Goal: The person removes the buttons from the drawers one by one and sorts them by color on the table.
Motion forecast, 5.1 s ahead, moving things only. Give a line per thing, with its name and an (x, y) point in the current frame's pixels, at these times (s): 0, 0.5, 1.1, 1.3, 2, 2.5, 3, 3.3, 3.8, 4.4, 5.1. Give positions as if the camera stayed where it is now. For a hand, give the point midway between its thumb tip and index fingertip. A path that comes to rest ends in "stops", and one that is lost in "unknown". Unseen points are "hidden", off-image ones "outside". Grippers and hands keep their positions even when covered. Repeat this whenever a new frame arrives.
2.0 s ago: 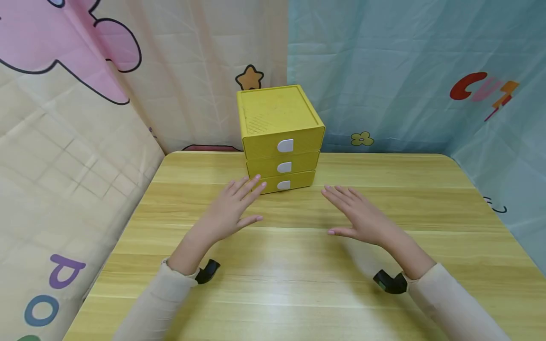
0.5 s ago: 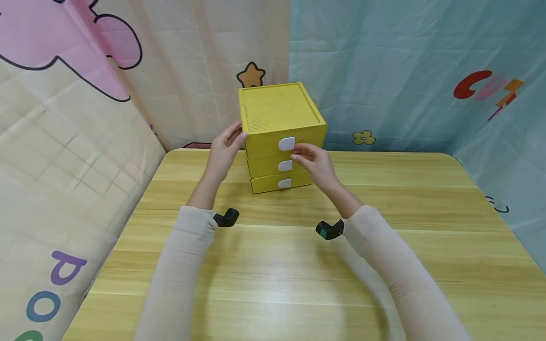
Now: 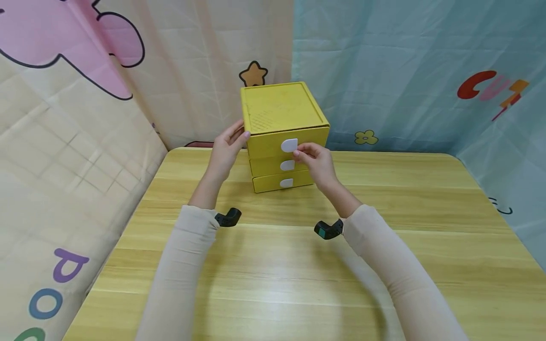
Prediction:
yellow drawer with white handle: (288, 143) (290, 151) (297, 173) (300, 179) (305, 200) stops
blue button with white base: hidden (319, 181) (319, 181) (319, 181) (319, 181) (319, 181) (319, 181) (319, 181) (319, 181) (319, 181) (323, 165)
right hand: (293, 151) (297, 158) (305, 181) (308, 188) (313, 210) (314, 213) (332, 201) (335, 181) (320, 170) (312, 183) (319, 165)

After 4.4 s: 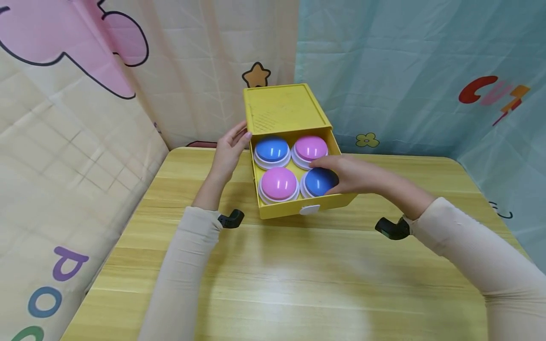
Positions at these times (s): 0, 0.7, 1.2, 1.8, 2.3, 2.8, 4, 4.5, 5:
blue button with white base: (321, 183) (326, 167) (375, 159) (397, 202) (392, 213) stops
right hand: (314, 184) (321, 166) (376, 156) (395, 198) (390, 208) (394, 198) (310, 166) (277, 180) (274, 183)

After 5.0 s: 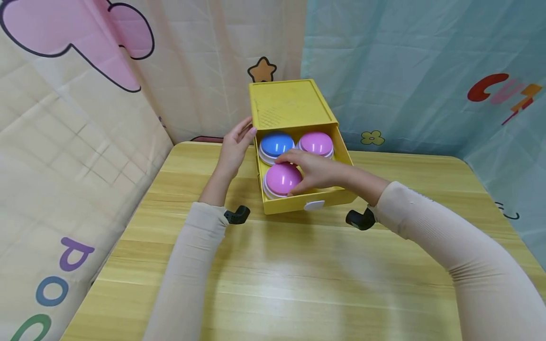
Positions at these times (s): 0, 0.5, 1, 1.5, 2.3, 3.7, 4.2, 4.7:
pink button with white base: (282, 180) (302, 163) (362, 156) (401, 193) (413, 248) (412, 261) stops
right hand: (279, 180) (302, 162) (363, 155) (401, 192) (415, 246) (397, 197) (360, 153) (327, 141)

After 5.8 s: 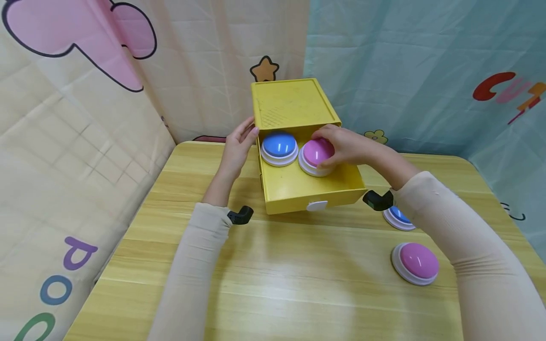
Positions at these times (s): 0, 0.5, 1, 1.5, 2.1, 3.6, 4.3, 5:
pink button with white base: (317, 155) (327, 150) (373, 155) (438, 201) (479, 253) (468, 268) stops
right hand: (315, 152) (323, 147) (375, 153) (438, 200) (480, 246) (472, 222) (393, 167) (309, 136)

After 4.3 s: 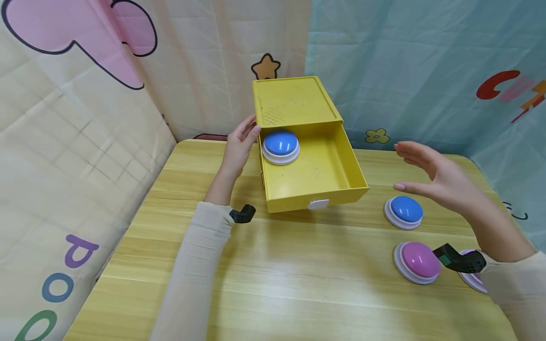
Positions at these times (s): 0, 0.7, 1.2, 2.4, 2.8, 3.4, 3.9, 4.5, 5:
blue button with white base: (281, 146) (281, 146) (281, 146) (281, 155) (281, 154) (282, 151) (316, 134) (413, 151) (455, 190)
right hand: (396, 166) (311, 135) (288, 143) (281, 151) (276, 152) (278, 149) (315, 131) (417, 146) (456, 181)

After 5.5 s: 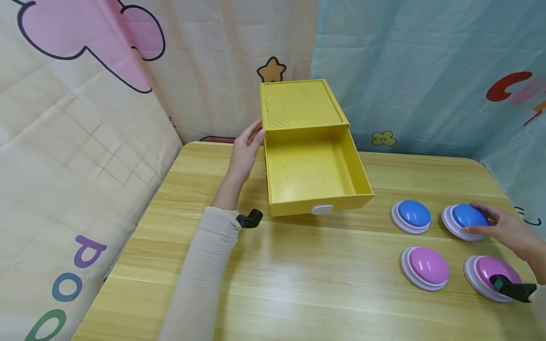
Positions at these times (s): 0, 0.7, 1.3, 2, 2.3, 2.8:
right hand: (469, 212) (462, 205) (395, 219) (328, 216) (327, 209) unknown

